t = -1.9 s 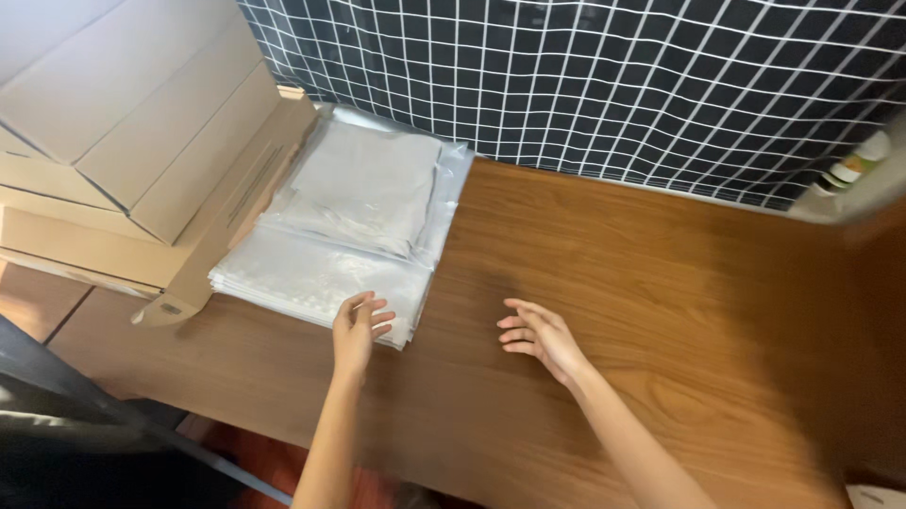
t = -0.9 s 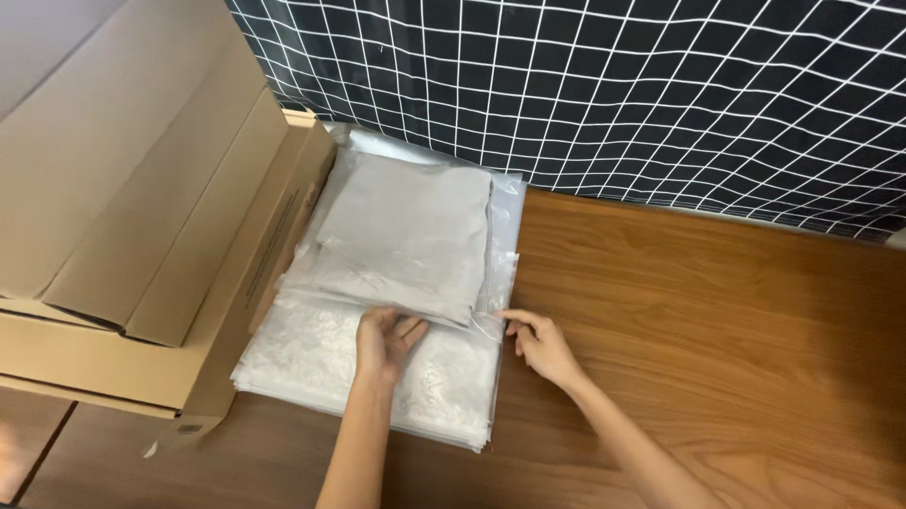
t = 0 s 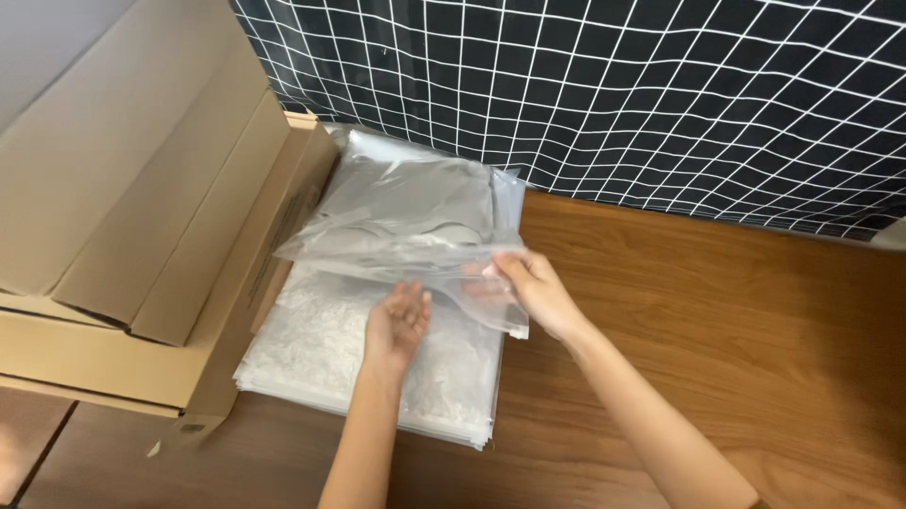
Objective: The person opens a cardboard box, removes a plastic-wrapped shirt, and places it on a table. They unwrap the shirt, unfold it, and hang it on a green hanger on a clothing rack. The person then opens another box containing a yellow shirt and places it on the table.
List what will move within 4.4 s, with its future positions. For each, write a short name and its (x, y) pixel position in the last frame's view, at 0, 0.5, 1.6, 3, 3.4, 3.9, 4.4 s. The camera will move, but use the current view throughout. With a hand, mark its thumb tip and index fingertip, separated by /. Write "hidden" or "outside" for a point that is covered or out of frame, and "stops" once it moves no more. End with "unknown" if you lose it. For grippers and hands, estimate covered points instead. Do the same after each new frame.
light gray button-up shirt: (411, 212) (419, 230) (447, 252) (439, 250) (437, 247) stops
clear plastic zip bag: (413, 243) (413, 269) (436, 320) (439, 321) stops
left hand: (408, 298)/(404, 288) (381, 337)/(382, 338) (530, 437)/(534, 439) (483, 431)/(488, 440) (420, 432)/(427, 441) (355, 436)/(361, 440) (326, 442)/(331, 446)
right hand: (501, 260)/(488, 275) (527, 275)/(516, 285) (539, 421)/(536, 430) (564, 418)/(566, 439) (569, 414)/(574, 436) (574, 409)/(578, 431) (581, 404)/(573, 417)

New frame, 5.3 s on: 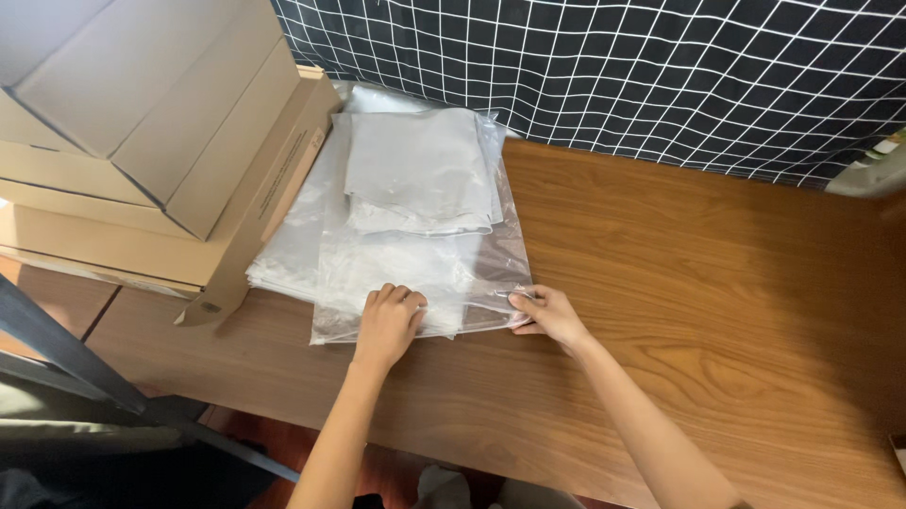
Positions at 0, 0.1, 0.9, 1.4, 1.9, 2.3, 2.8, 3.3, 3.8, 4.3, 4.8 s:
light gray button-up shirt: (419, 171) (419, 171) (419, 171) (406, 164) (396, 163) (415, 169) (440, 199) (476, 244) (514, 260) (530, 277) (561, 320)
clear plastic zip bag: (422, 233) (420, 232) (418, 229) (410, 224) (420, 227) (446, 226) (477, 250) (509, 277) (504, 261) (491, 260) (473, 254)
left hand: (417, 317)/(421, 308) (419, 309)/(421, 304) (419, 281)/(418, 271) (316, 300)/(286, 290) (350, 313)/(358, 306) (374, 302)/(400, 296) (382, 279)/(428, 283) (395, 243)/(421, 263) (400, 245)/(402, 258) (391, 274)/(383, 260) (376, 267)/(373, 255)
right hand: (511, 299)/(515, 292) (510, 301)/(520, 285) (458, 247)/(463, 238) (457, 191)/(476, 224) (435, 155)/(452, 194) (453, 189)/(454, 185) (496, 199)/(485, 204) (517, 235)/(509, 239) (565, 252)/(549, 255) (605, 263)/(590, 270) (619, 289)/(605, 281)

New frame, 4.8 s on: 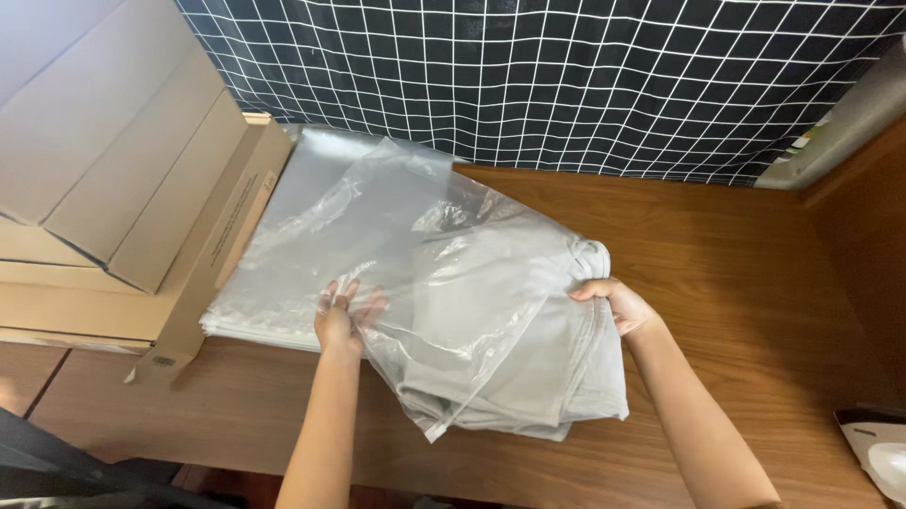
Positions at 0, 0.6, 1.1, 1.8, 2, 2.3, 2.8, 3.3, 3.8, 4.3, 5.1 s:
light gray button-up shirt: (517, 332) (552, 367) (623, 350) (630, 329) (646, 323) stops
clear plastic zip bag: (432, 276) (407, 270) (356, 271) (356, 271) (360, 275) (366, 275) (372, 270) (375, 269) (369, 273) (360, 275) (359, 281)
left hand: (337, 298)/(334, 286) (328, 275)/(326, 265) (297, 278)/(293, 269) (304, 299)/(265, 301) (315, 321)/(286, 321) (364, 362)/(357, 364) (388, 396)/(390, 409) (384, 402)/(387, 419) (352, 416)/(351, 432) (301, 421)/(309, 432) (279, 382)/(257, 385)
right hand: (568, 297)/(557, 291) (594, 322)/(580, 315) (676, 322)/(659, 325) (683, 313)/(726, 285) (595, 318)/(592, 291) (489, 358)/(477, 351) (394, 405)/(396, 415) (390, 406)/(395, 409) (436, 354)/(437, 357) (475, 321)/(478, 327) (463, 367)/(463, 367)

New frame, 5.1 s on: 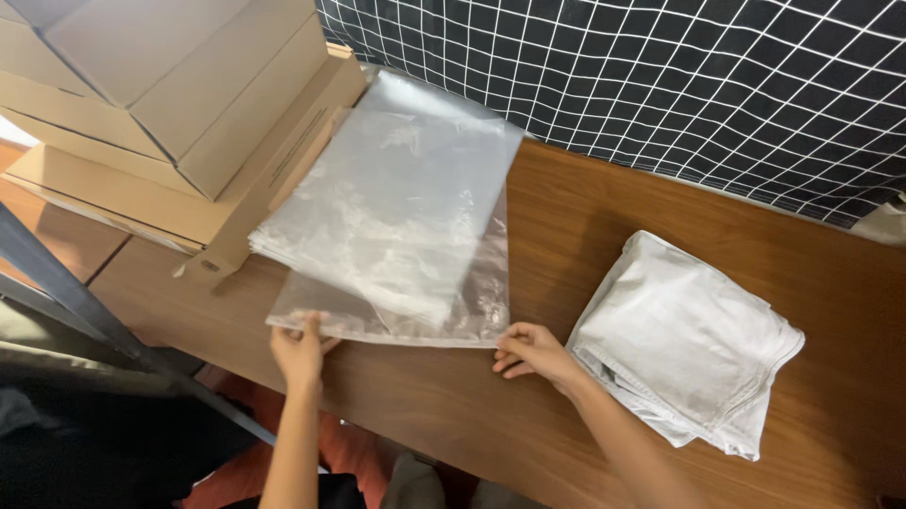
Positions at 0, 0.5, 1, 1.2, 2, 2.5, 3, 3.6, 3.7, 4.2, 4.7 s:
clear plastic zip bag: (403, 238) (390, 221) (396, 220) (410, 228) (410, 228) (410, 228) (410, 228) (410, 228) (410, 228) (409, 222) (407, 220)
left hand: (312, 315)/(291, 314) (275, 271)/(258, 272) (371, 225)/(370, 194) (375, 231)/(376, 207) (372, 174)/(368, 154) (408, 120)/(412, 93) (415, 137)/(412, 100) (398, 115)/(390, 95) (389, 106)/(382, 85) (393, 181)/(379, 152) (405, 172)/(396, 142)
right hand: (496, 343)/(495, 343) (476, 283)/(475, 285) (384, 250)/(376, 229) (383, 251)/(377, 227) (431, 198)/(429, 174) (414, 119)/(411, 93) (414, 141)/(416, 114) (473, 146)/(487, 134) (487, 147)/(499, 133) (495, 165)/(511, 164) (503, 172)/(514, 173)

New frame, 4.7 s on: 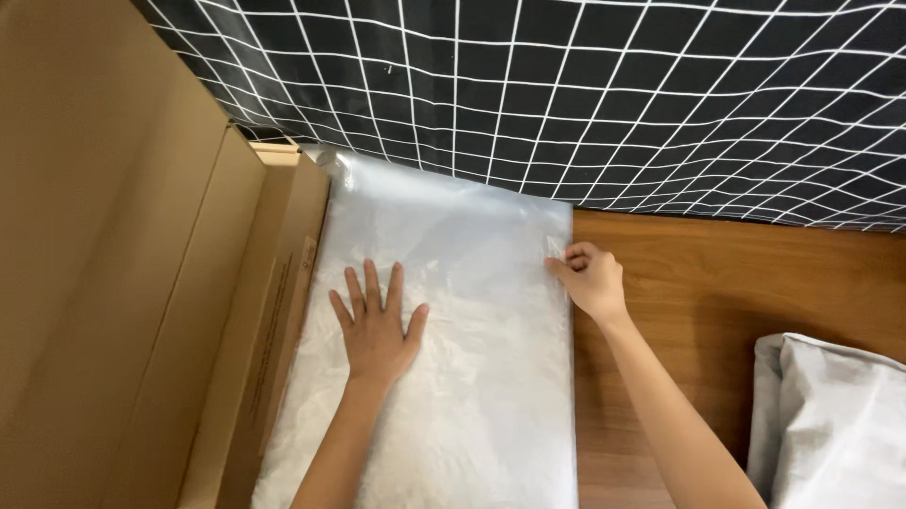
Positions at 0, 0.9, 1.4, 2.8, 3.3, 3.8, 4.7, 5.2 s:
light gray button-up shirt: (835, 428) (835, 428) (835, 428) (724, 380) (710, 383) (701, 389) (724, 413) (754, 426)
left hand: (425, 309)/(397, 267) (468, 342)/(456, 298) (675, 479)/(668, 480) (692, 448)/(652, 411) (602, 403)/(576, 373) (604, 432)/(580, 413) outside/(659, 467) (754, 458)/(793, 427)
right hand: (551, 266)/(563, 259) (590, 297)/(582, 275) (856, 397)/(829, 433) outside outside outside outside outside

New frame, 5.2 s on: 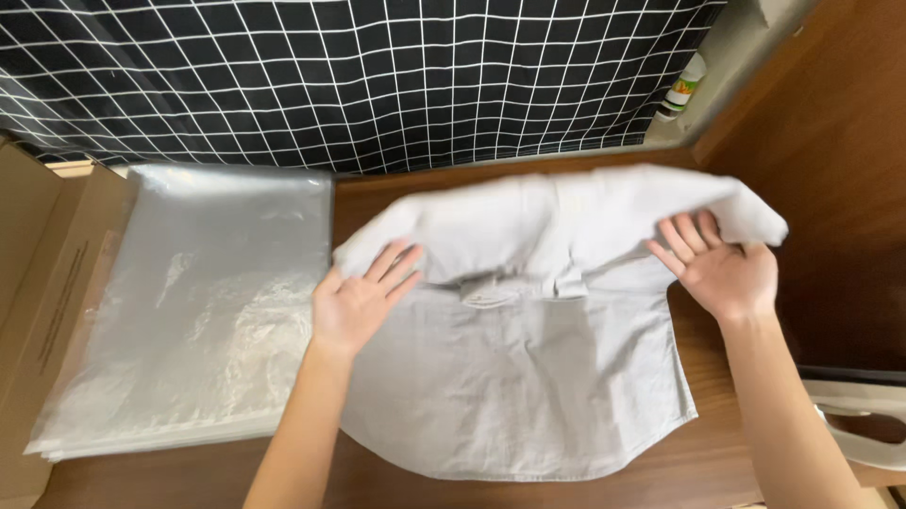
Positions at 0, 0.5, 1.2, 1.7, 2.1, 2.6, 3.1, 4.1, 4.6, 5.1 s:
light gray button-up shirt: (524, 318) (517, 300) (525, 309) (528, 330) (531, 355) (536, 385) (539, 417) (533, 428) (534, 425) (539, 432)
left hand: (345, 261)/(392, 246) (436, 205)/(434, 223) (443, 261)/(432, 237) (447, 288)/(434, 262) (446, 317)/(431, 289) (445, 350)/(429, 319) (445, 398)/(429, 365) (433, 452)/(421, 426) (372, 421)/(349, 420) (397, 398)/(370, 398)
right hand: (736, 228)/(708, 216) (647, 189)/(632, 194) (578, 247)/(581, 221) (579, 261)/(581, 235) (579, 280)/(580, 253) (584, 303)/(584, 275) (593, 348)/(592, 316) (628, 394)/(618, 378) (670, 364)/(683, 348) (653, 354)/(651, 349)

